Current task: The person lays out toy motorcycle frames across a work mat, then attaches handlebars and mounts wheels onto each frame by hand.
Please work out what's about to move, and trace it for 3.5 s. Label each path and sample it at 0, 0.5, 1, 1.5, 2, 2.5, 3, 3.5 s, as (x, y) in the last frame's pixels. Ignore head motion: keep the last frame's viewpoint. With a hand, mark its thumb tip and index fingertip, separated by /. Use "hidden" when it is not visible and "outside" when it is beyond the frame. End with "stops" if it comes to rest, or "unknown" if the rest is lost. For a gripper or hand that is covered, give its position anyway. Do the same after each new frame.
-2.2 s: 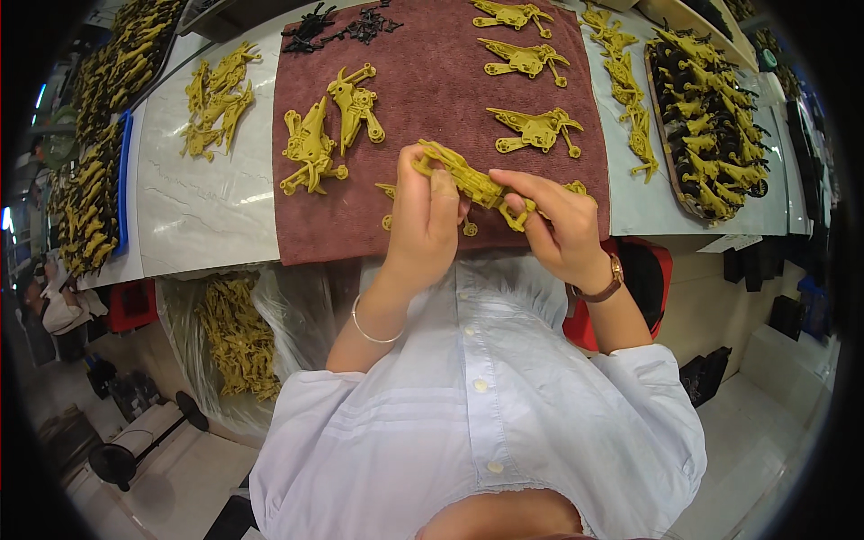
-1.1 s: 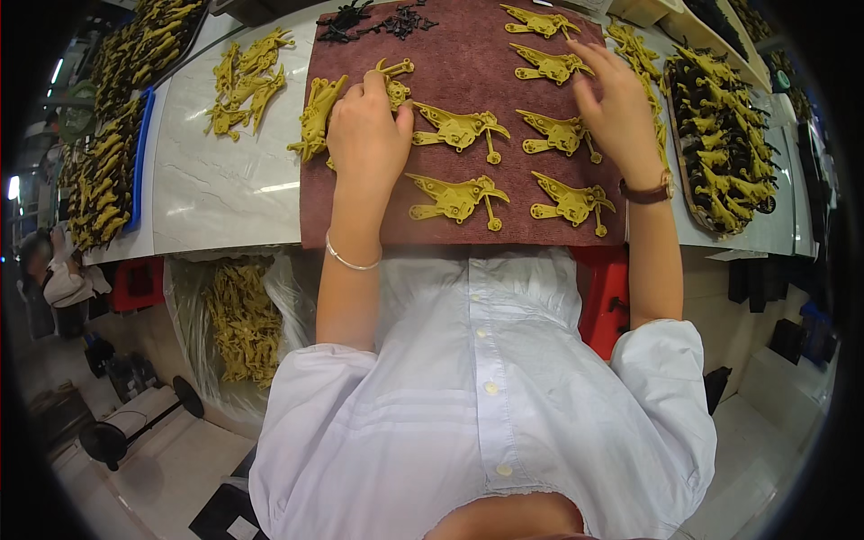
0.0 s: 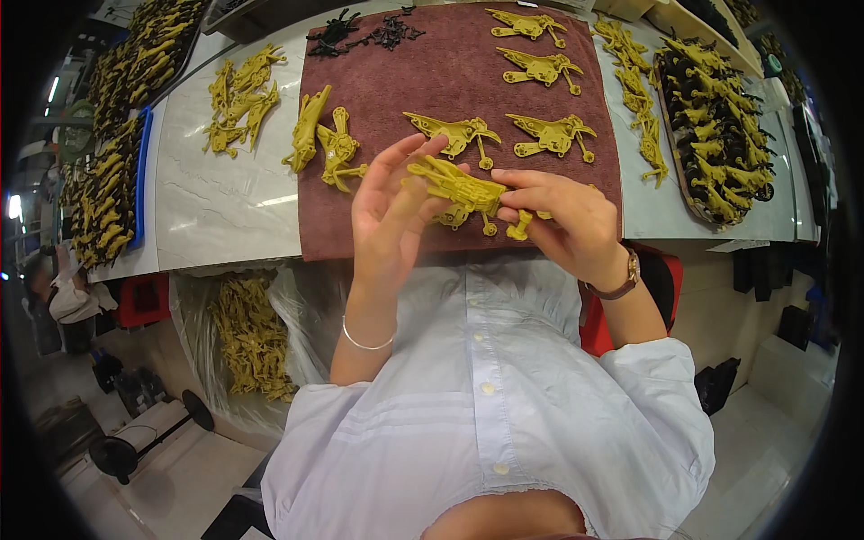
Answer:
yellow toy motorcycle frame half: (456, 189) (446, 179) (428, 70) (426, 77) stops
yellow toy motorcycle frame half: (339, 148) (339, 148) (339, 148) (334, 146) (333, 165) (413, 206) (413, 243) (332, 213)
yellow toy motorcycle frame cover half: (470, 184) (540, 72) (618, 50) hidden hidden hidden hidden hidden
yellow toy motorcycle frame cover half: hidden hidden hidden hidden (349, 156) (424, 203) (441, 206) (644, 87)
left hand: (417, 182)/(422, 138) (421, 151)/(414, 112) (416, 66)/(376, 47) (371, 181)/(352, 145) (337, 190)/(330, 151) (390, 207)/(376, 166) (378, 227)/(373, 178) (306, 222)/(289, 200)
right hand: (514, 218)/(502, 196) (574, 117)/(568, 88) (627, 71)/(629, 43) (478, 149)/(462, 104) (443, 183)/(409, 133) (456, 258)/(458, 239) (471, 241)/(458, 203) (655, 108)/(661, 84)

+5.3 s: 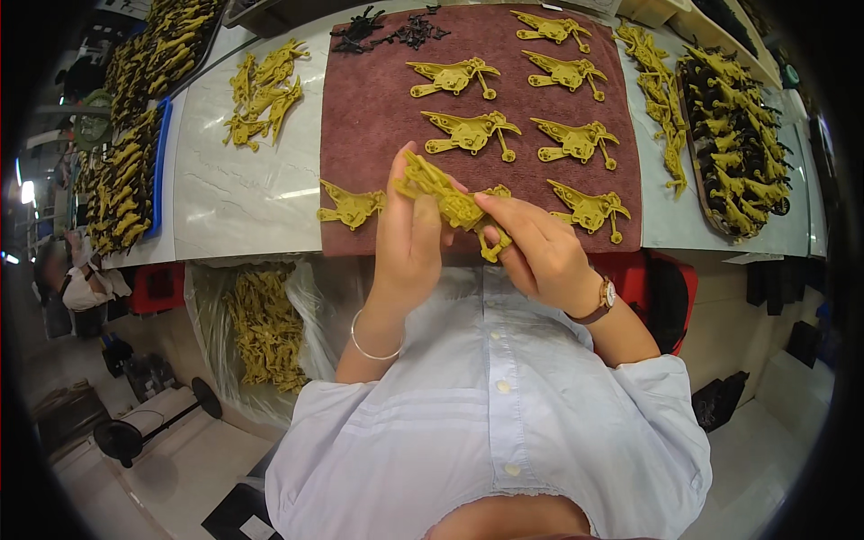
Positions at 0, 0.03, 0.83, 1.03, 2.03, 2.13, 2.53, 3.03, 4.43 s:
yellow toy motorcycle frame half: (443, 197) (444, 197) (363, 123) stops
yellow toy motorcycle frame cover half: (459, 202) (460, 202) (670, 85) (663, 86) hidden hidden hidden hidden hidden
bunch of black toy handlebars: (358, 30) (358, 30) (358, 30) (358, 30) (356, 35) (359, 32) (362, 10) (366, 22) (368, 36)
left hand: (426, 194)/(415, 147) (425, 194)/(416, 148) (346, 127)/(321, 101) (346, 131)/(322, 104) (321, 74)/(322, 64) (324, 77)/(326, 67) (320, 72)/(323, 67) (354, 82)/(350, 57) (337, 69)/(334, 63)
right hand: (488, 236)/(484, 200) (489, 235)/(485, 199) (682, 94)/(683, 72) (674, 102)/(674, 80) (364, 48)/(348, 34) (366, 44)/(350, 32) (359, 1)/outside (357, 10)/(352, 16) (368, 46)/(363, 29)

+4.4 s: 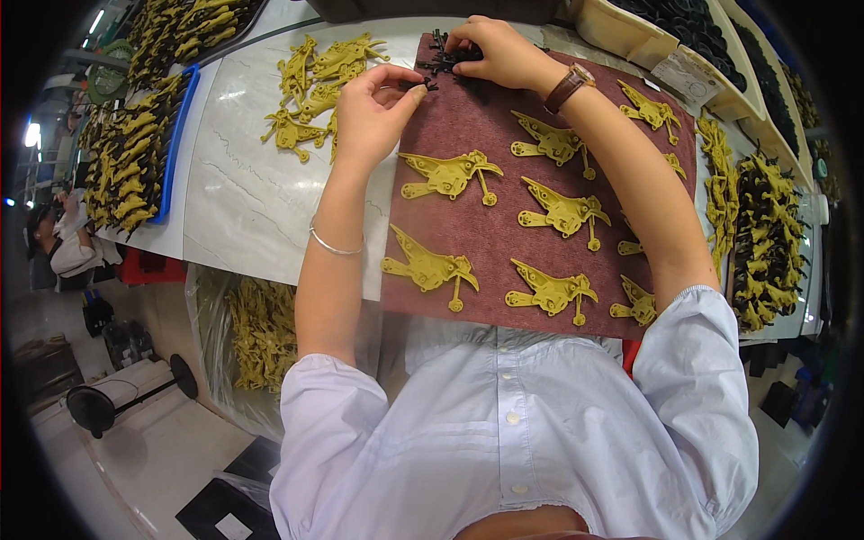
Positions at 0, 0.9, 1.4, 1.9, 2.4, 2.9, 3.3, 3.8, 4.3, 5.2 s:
bunch of black toy handlebars: (456, 57) (464, 58) (500, 62) (508, 112) (504, 127) (499, 128) (541, 150) (529, 205) (491, 231) (511, 221)
black toy handlebar: hidden hidden (461, 98) (468, 127) (460, 148) (469, 148) stops
black toy handlebar: hidden hidden hidden hidden hidden hidden (505, 145) (473, 227) (451, 245) (458, 236)
left hand: (423, 90)/(419, 82) (445, 76)/(444, 60) (453, 112)/(444, 91) (449, 148)/(448, 121) (443, 191)/(451, 139) (436, 192)/(462, 153) (479, 164)/(474, 146) (449, 231)/(444, 231) (418, 296)/(427, 242) (419, 284)/(459, 250)
right hand: (453, 69)/(449, 46) (454, 34)/(450, 41) (501, 31)/(482, 37) (477, 131)/(485, 128) (478, 152)/(496, 131) (482, 144)/(492, 123) (504, 176)/(491, 151) (494, 230)/(497, 211) (474, 252)/(478, 236) (487, 240)/(475, 219)

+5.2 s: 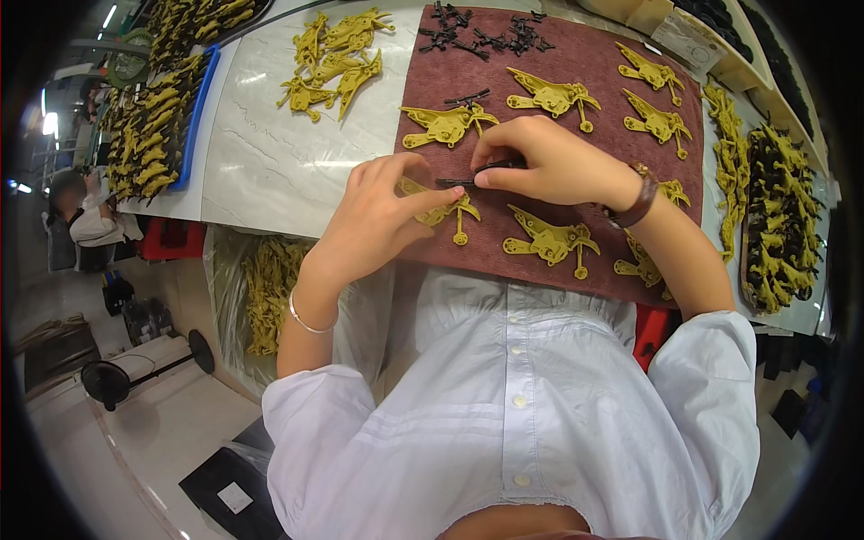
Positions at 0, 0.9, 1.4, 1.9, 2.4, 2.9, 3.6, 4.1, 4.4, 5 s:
bunch of black toy handlebars: (505, 163) (611, 217) (609, 216) (601, 214) (649, 213) hidden hidden hidden (639, 212) hidden
left hand: (419, 232)/(457, 195) (529, 262)/(556, 214) (535, 263)/(555, 221) (534, 264)/(559, 221) (571, 238)/(585, 206) (537, 260)/(559, 233) (525, 255)/(576, 234) (529, 262)/(577, 233) (608, 222)/(619, 199) (577, 138)/(566, 127)
right hand: (482, 183)/(472, 164) (586, 233)/(583, 221) (582, 236)/(580, 222) (581, 234)/(589, 217) (641, 155)/(594, 168) (590, 225)/(591, 212) (601, 233)/(604, 223) (615, 205)/(593, 186) (653, 132)/(583, 130) (600, 150)/(594, 141)

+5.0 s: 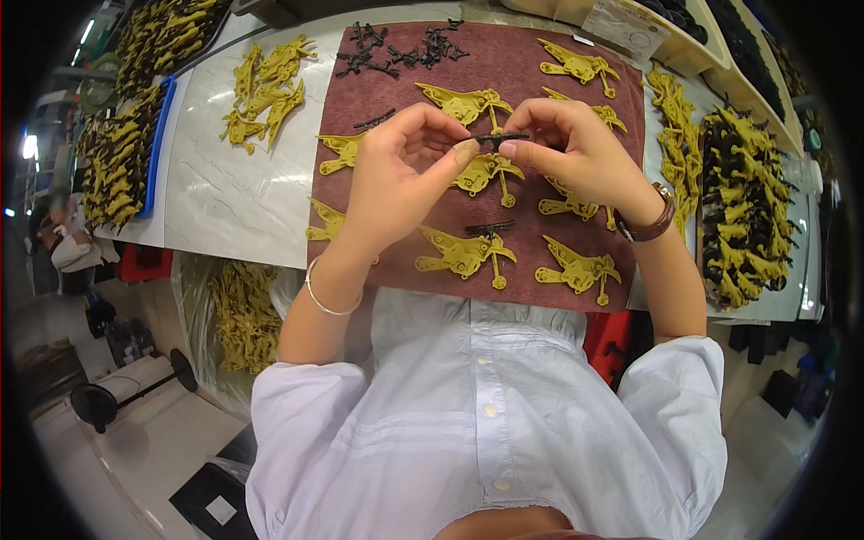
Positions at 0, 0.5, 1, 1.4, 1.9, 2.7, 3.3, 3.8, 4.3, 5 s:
black toy handlebar: hidden hidden hidden (561, 106) (554, 106) (478, 80) (478, 79) (474, 80) (482, 80) (482, 80)
left hand: (474, 148)/(464, 138) (461, 181)/(468, 141) (459, 191)/(502, 161) (464, 193)/(501, 161) (501, 111)/(506, 88) (457, 128)/(463, 91) (455, 118)/(460, 88) (454, 119)/(459, 89) (389, 66)/(388, 37) (351, 72)/(352, 56)
right hand: (504, 156)/(502, 146) (512, 147)/(513, 139) (510, 149)/(513, 144) (542, 101)/(522, 74) (553, 112)/(527, 56) (493, 83)/(485, 76) (487, 79)/(482, 77) (484, 85)/(480, 79) (530, 54)/(524, 50) (596, 50)/(578, 53)

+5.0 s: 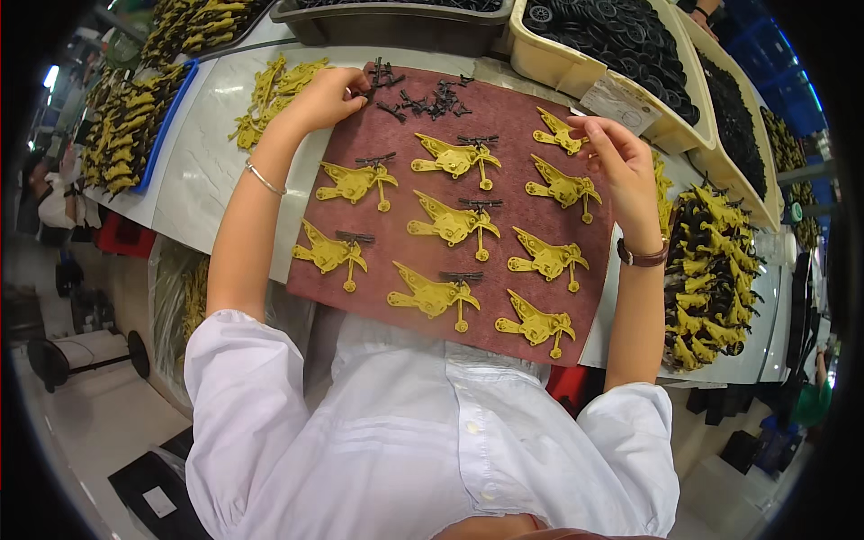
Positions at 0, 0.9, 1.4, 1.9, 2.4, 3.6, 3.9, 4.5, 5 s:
black toy handlebar: (367, 92) (552, 95) (585, 129) (585, 130) (589, 134) (579, 125) stops
black toy handlebar: hidden (616, 116) (557, 157) (562, 165) hidden (573, 172) stops
left hand: (362, 105)/(367, 90) (557, 112)/(554, 101) (577, 130)/(578, 124) (578, 132)/(581, 126) (567, 143)/(577, 137) (535, 197)/(551, 173) (534, 198)/(548, 176) (540, 202)/(553, 179) (538, 205)/(552, 181)
right hand: (586, 128)/(569, 127) (603, 133)/(605, 122) (558, 176)/(564, 159) (561, 180)/(566, 163) (561, 183)/(565, 166) (576, 186)/(577, 173) (574, 185)/(575, 171) (578, 178)/(583, 169) (578, 186)/(583, 179)

